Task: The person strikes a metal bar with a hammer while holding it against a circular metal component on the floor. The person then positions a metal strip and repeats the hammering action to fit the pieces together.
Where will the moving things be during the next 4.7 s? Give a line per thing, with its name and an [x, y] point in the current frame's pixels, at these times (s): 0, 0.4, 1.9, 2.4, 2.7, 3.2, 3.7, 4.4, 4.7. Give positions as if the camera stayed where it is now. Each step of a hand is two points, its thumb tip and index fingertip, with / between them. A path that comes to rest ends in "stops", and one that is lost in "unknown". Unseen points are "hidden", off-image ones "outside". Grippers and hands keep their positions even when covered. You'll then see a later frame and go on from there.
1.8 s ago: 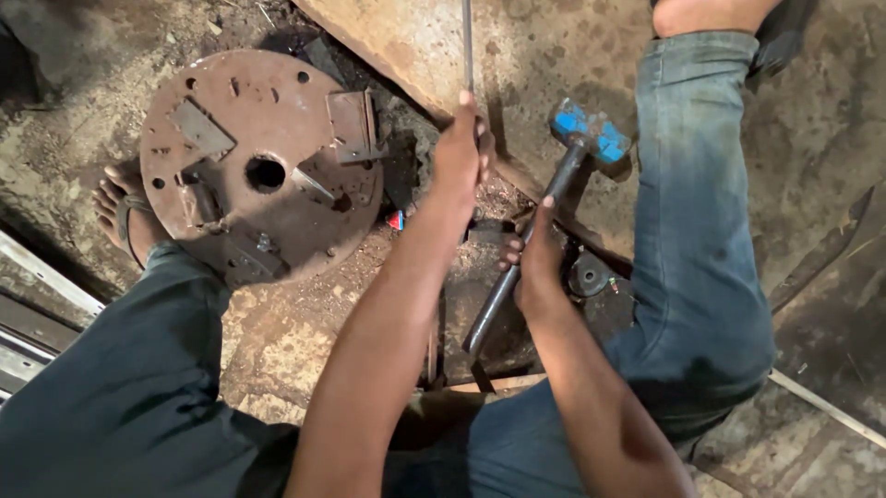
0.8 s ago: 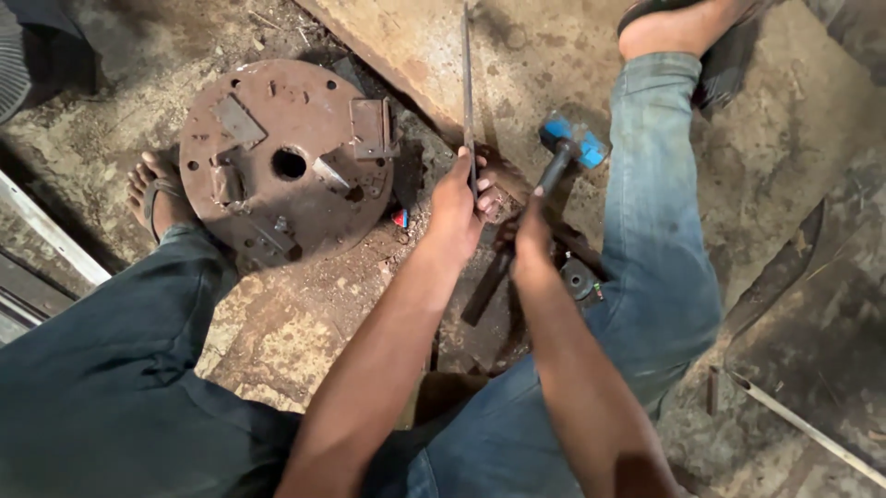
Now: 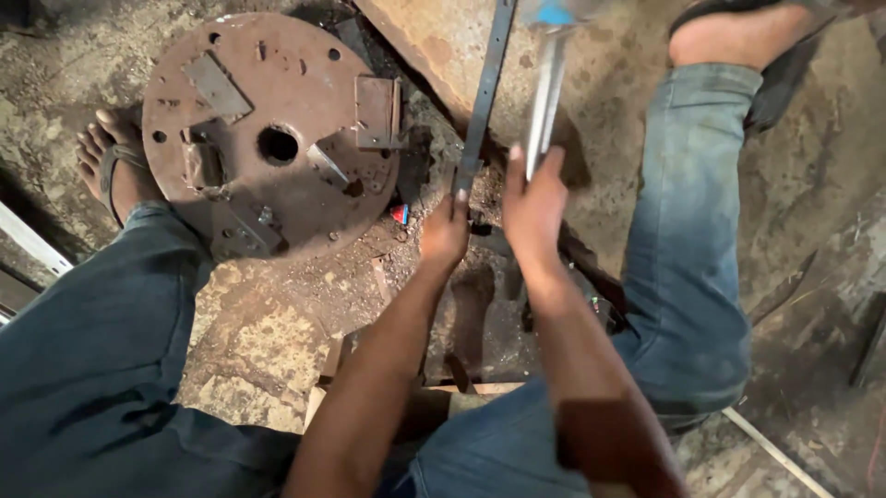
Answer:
blue-headed hammer with metal handle: [541, 118] [519, 111] [565, 215] [565, 211] [567, 216] [520, 128] [528, 144] [570, 176] [580, 186]
flat metal strip with holes: [486, 90] [481, 121] [501, 127] [502, 122] [491, 103] [486, 113] [481, 103] [504, 104] [529, 129]
left hand: [461, 196]/[460, 206] [460, 202]/[458, 206] [483, 188]/[503, 203] [481, 190]/[503, 214] [473, 200]/[479, 208] [467, 210]/[469, 232] [459, 211]/[464, 229] [484, 173]/[504, 200] [531, 193]/[544, 218]
right hand: [517, 151]/[534, 162] [500, 129]/[520, 141] [554, 207]/[542, 227] [551, 209]/[534, 229] [557, 216]/[546, 234] [504, 152]/[528, 150] [511, 175]/[528, 182] [554, 211]/[576, 198] [561, 162]/[556, 137]

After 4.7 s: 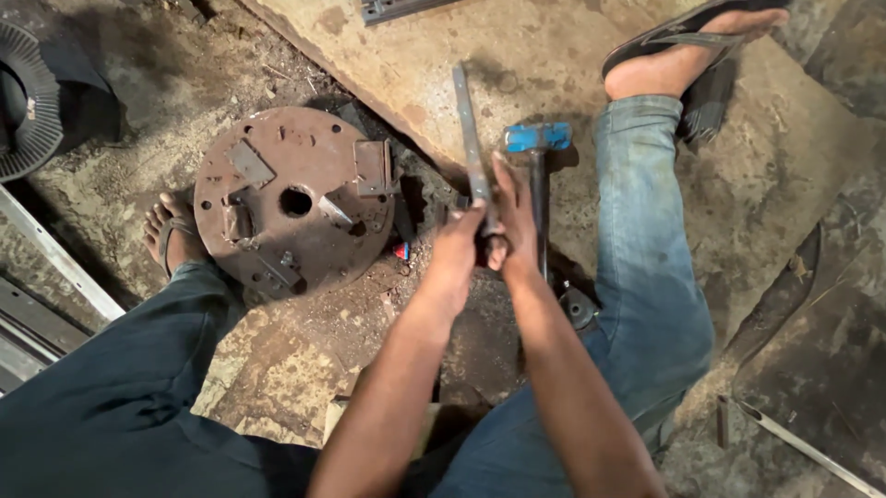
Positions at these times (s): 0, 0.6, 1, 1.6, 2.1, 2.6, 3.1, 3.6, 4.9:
blue-headed hammer with metal handle: [539, 201] [539, 201] [539, 201] [539, 201] [539, 201] [539, 204] [543, 201] [509, 163] [510, 191]
flat metal strip with holes: [473, 155] [519, 187] [468, 171] [461, 153] [474, 148] [466, 153] [472, 154] [473, 153] [472, 176]
left hand: [479, 203]/[495, 222] [454, 249]/[456, 269] [451, 217]/[466, 235] [453, 186]/[481, 197] [475, 190]/[499, 195] [460, 224]/[474, 233] [461, 233]/[471, 250] [463, 229]/[472, 245] [459, 254]/[463, 266]
right hand: [507, 178]/[506, 162] [526, 180]/[527, 171] [485, 211]/[488, 201] [464, 228]/[473, 204] [488, 212]/[497, 198] [527, 214]/[575, 212] [527, 221]/[540, 221] [494, 191]/[507, 204] [497, 210]/[510, 223]

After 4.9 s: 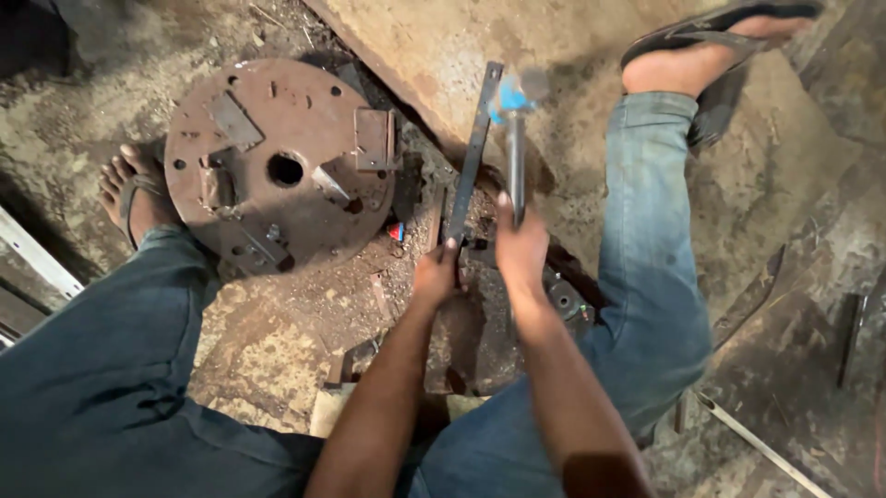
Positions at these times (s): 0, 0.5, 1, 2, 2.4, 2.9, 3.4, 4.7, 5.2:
blue-headed hammer with metal handle: [516, 180] [514, 203] [518, 206] [510, 161] [529, 228] [521, 212] [547, 149] [529, 173] [520, 170]
flat metal strip with holes: [472, 159] [487, 137] [481, 132] [469, 150] [485, 130] [485, 132] [506, 82] [480, 159] [479, 177]
left hand: [453, 240]/[454, 251] [480, 198]/[499, 210] [465, 200]/[482, 210] [452, 231]/[460, 249] [460, 200]/[485, 205] [461, 219]/[467, 226] [476, 154]/[474, 172] [456, 253]/[454, 261] [457, 266]/[455, 270]
right hand: [502, 199]/[511, 213] [515, 213]/[499, 213] [504, 212]/[510, 226] [500, 178]/[508, 189] [526, 221]/[514, 245] [508, 222]/[499, 241] [527, 168]/[537, 181] [508, 198]/[517, 208] [510, 181]/[520, 196]

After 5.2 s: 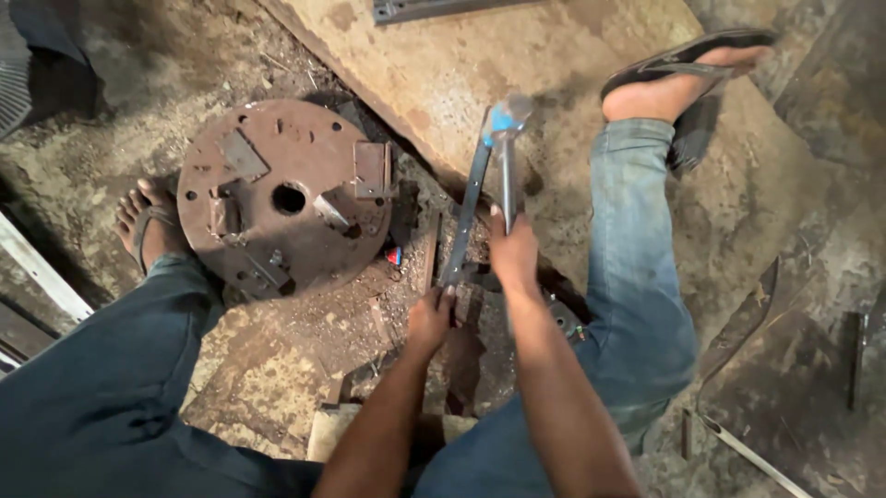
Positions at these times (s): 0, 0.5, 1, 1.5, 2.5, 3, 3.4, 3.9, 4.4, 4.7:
blue-headed hammer with metal handle: [508, 196] [517, 219] [518, 211] [517, 215] [525, 113] [516, 136] [525, 224] [523, 221] [521, 205] [512, 181]
flat metal strip with holes: [469, 203] [478, 151] [494, 138] [494, 141] [470, 147] [463, 149] [468, 132] [473, 132] [472, 135] [477, 141]
left hand: [451, 291]/[449, 295] [468, 228]/[475, 234] [486, 202]/[505, 217] [485, 204]/[503, 218] [456, 235]/[463, 251] [450, 235]/[459, 252] [463, 208]/[480, 229] [458, 196]/[474, 222] [462, 221]/[462, 241] [463, 232]/[461, 251]
right hand: [499, 207]/[509, 221] [502, 226]/[500, 240] [520, 224]/[511, 225] [516, 228]/[514, 228] [501, 125]/[515, 134] [507, 144]/[520, 160] [514, 230]/[510, 254] [509, 228]/[506, 248] [507, 223]/[511, 242] [499, 201]/[511, 214]

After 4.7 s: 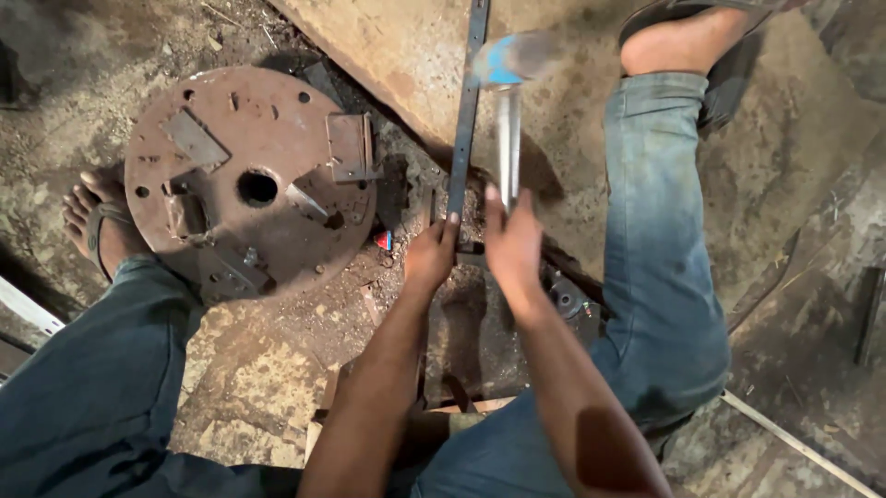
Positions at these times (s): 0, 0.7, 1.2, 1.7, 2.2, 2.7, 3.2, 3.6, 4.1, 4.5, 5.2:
blue-headed hammer with metal handle: [508, 166] [498, 140] [524, 204] [525, 206] [516, 214] [481, 160] [484, 155] [492, 157] [482, 134] [516, 168] [502, 183]
flat metal strip with holes: [467, 113] [463, 128] [455, 113] [447, 147] [453, 81] [455, 85] [445, 102] [449, 141] [452, 166] [447, 150] [468, 107]
left hand: [454, 220]/[453, 239] [455, 240]/[451, 247] [455, 196]/[468, 227] [444, 188]/[462, 229] [454, 183]/[455, 195] [455, 177]/[451, 188] [447, 212]/[446, 219] [445, 245]/[441, 248] [441, 268]/[436, 262] [427, 251]/[424, 257] [453, 174]/[466, 212]
right hand: [493, 192]/[507, 202] [486, 170]/[500, 184] [512, 203]/[506, 220] [517, 207]/[506, 225] [503, 215]/[500, 232] [468, 180]/[484, 189] [473, 184]/[488, 198] [481, 177]/[496, 189] [473, 159]/[494, 171] [502, 172]/[504, 194] [488, 198]/[494, 204]

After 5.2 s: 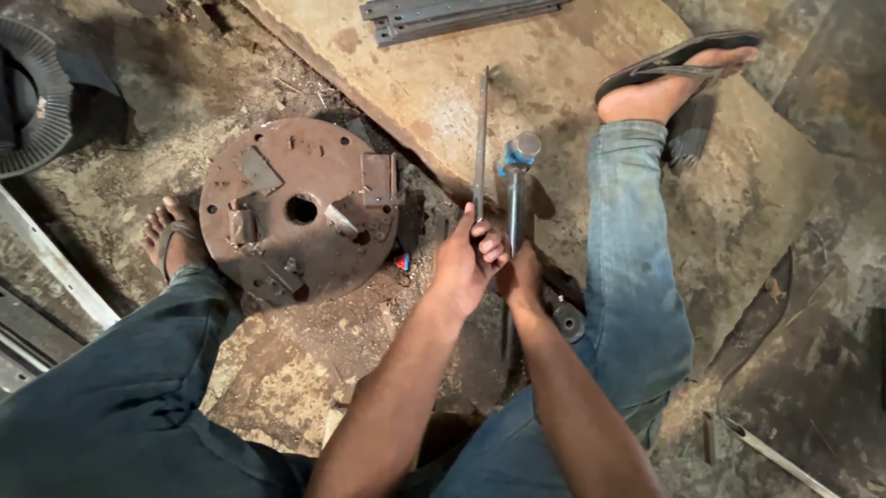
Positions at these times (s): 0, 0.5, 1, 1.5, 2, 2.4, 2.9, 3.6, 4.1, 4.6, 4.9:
blue-headed hammer with metal handle: [515, 225] [513, 226] [518, 216] [505, 204] [509, 217] [504, 209] [515, 204] [529, 223] [545, 162] [513, 146] [549, 182]
flat metal strip with holes: [480, 152] [479, 149] [485, 126] [492, 125] [493, 113] [479, 156] [471, 171] [486, 152] [484, 150] [474, 164] [471, 165]
left hand: [468, 205]/[478, 235] [468, 207]/[477, 236] [466, 208]/[462, 223] [471, 192]/[467, 208] [463, 205]/[460, 215] [459, 240]/[453, 258] [450, 259]/[447, 271] [472, 227]/[477, 233] [462, 229]/[471, 248] [458, 247]/[460, 265] [456, 254]/[460, 259]
right hand: [502, 238]/[508, 244] [500, 245]/[504, 245] [504, 234]/[505, 252] [496, 220]/[507, 234] [500, 233]/[519, 224] [493, 220]/[504, 235] [503, 222]/[513, 241] [519, 224]/[513, 240] [525, 185]/[537, 200] [503, 155]/[515, 167] [537, 202]/[557, 200]

